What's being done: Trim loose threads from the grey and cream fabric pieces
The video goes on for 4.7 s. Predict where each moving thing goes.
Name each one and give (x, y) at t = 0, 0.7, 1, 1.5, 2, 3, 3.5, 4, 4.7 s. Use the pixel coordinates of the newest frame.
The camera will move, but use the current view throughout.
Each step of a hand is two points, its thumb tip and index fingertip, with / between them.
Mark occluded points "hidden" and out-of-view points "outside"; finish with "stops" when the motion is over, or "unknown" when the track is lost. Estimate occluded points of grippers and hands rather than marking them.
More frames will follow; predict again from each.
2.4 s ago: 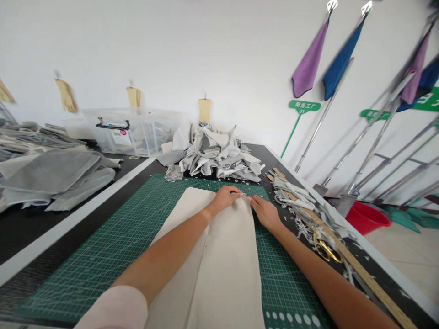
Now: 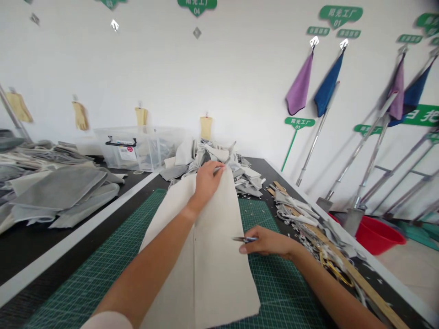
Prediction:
cream fabric piece: (199, 247) (197, 181) (202, 237) (210, 262) (209, 264) (210, 259) (238, 217) (232, 178) (230, 182)
blue thread snips: (247, 239) (300, 195) (308, 186) (263, 217) (262, 217) (262, 215) (267, 223) (274, 233) hidden
left hand: (224, 169)/(225, 167) (142, 96)/(141, 92) (146, 133)/(146, 132) (217, 198)/(218, 199) (243, 219)/(244, 218) (238, 215)/(240, 213) (194, 180)/(192, 183) (167, 123)/(171, 121) (154, 113)/(161, 113)
right hand: (243, 251)/(256, 252) (285, 196)/(284, 197) (292, 190)/(306, 199) (254, 216)/(257, 225) (255, 218)/(255, 223) (256, 217)/(256, 218) (293, 178)/(290, 178) (321, 137)/(315, 135) (329, 135)/(323, 134)

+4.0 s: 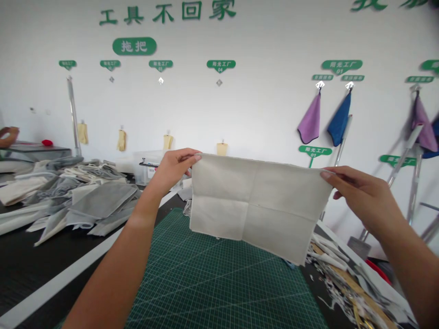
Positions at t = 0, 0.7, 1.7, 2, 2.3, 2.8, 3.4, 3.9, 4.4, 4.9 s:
cream fabric piece: (250, 204) (250, 207) (220, 283) (220, 283) (216, 285) stops
blue thread snips: (289, 263) hidden (278, 246) (279, 249) (283, 251) (278, 242) (272, 243) stops
left hand: (201, 158)/(203, 155) (196, 153)/(198, 151) (223, 221)/(228, 224) (252, 241)/(255, 236) (264, 249)/(261, 245) (266, 243)/(266, 243) stops
right hand: (326, 173)/(322, 171) (332, 173)/(328, 171) (279, 245)/(282, 244) (282, 252)/(286, 250) (285, 257)/(289, 257) (276, 241)/(277, 248) (273, 240)/(275, 251) (272, 241)/(273, 253) stops

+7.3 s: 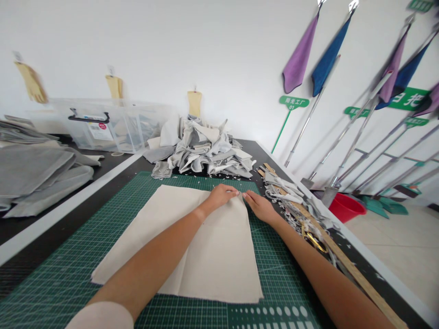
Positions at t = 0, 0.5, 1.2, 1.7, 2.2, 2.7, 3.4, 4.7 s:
cream fabric piece: (190, 238) (190, 237) (190, 237) (191, 238) (191, 237) (188, 199) (206, 205) (212, 207)
blue thread snips: (244, 194) (243, 194) (244, 194) (245, 194) (248, 195) (243, 203) (338, 145) (418, 128)
left hand: (238, 193)/(238, 194) (239, 193)/(238, 194) (239, 193)/(239, 194) (239, 194)/(239, 194) (238, 189)/(240, 190) (215, 138)/(216, 137) (132, 90)/(142, 102) (83, 38)/(98, 47)
right hand: (245, 195)/(249, 202) (245, 195)/(248, 202) (245, 194)/(247, 202) (247, 191)/(247, 201) (240, 197)/(244, 203) (237, 212)/(246, 216) (310, 146)/(332, 168) (364, 127)/(374, 148)

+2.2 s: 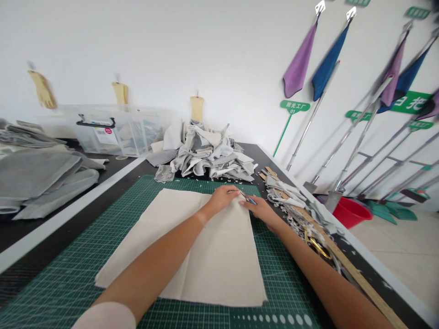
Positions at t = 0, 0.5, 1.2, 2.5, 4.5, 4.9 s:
cream fabric piece: (193, 241) (190, 202) (209, 209) (215, 211) (209, 255) (210, 255)
blue thread snips: (250, 199) (245, 207) (336, 151) (410, 137) (236, 198) (235, 198)
left hand: (240, 192)/(242, 194) (217, 143)/(218, 142) (142, 102)/(150, 112) (104, 62)/(114, 65) (231, 199)/(232, 200) (230, 199)/(231, 200)
right hand: (242, 201)/(246, 206) (239, 216)/(248, 220) (309, 152)/(332, 173) (359, 135)/(370, 155) (240, 196)/(240, 205) (238, 197)/(243, 206)

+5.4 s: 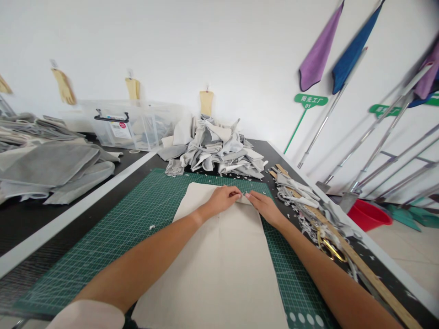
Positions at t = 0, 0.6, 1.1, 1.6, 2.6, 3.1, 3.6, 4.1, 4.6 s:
left hand: (240, 196)/(241, 197) (240, 196)/(240, 197) (240, 196)/(240, 197) (240, 196)/(240, 198) (239, 196)/(239, 198) (240, 196)/(239, 198) (240, 197)/(240, 198) (240, 195)/(240, 196) (244, 182)/(245, 183)

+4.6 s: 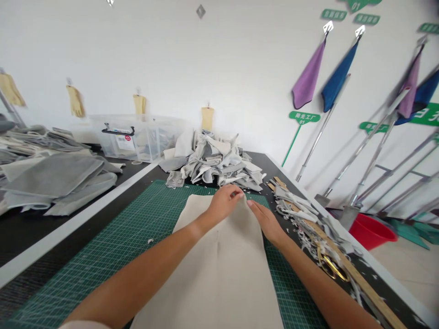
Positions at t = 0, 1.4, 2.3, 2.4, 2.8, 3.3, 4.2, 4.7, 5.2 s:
cream fabric piece: (217, 258) (252, 197) (216, 167) (224, 160) (252, 149) (243, 171) (211, 257) (212, 258) (249, 267)
left hand: (242, 195)/(244, 196) (194, 178)/(188, 183) (147, 28)/(159, 68) (135, 11)/(153, 60) outside/(130, 42) (158, 80)/(160, 106) (168, 223)/(156, 234) (186, 214)/(180, 224) (256, 210)/(251, 218)
right hand: (251, 203)/(248, 212) (298, 152)/(293, 147) unknown

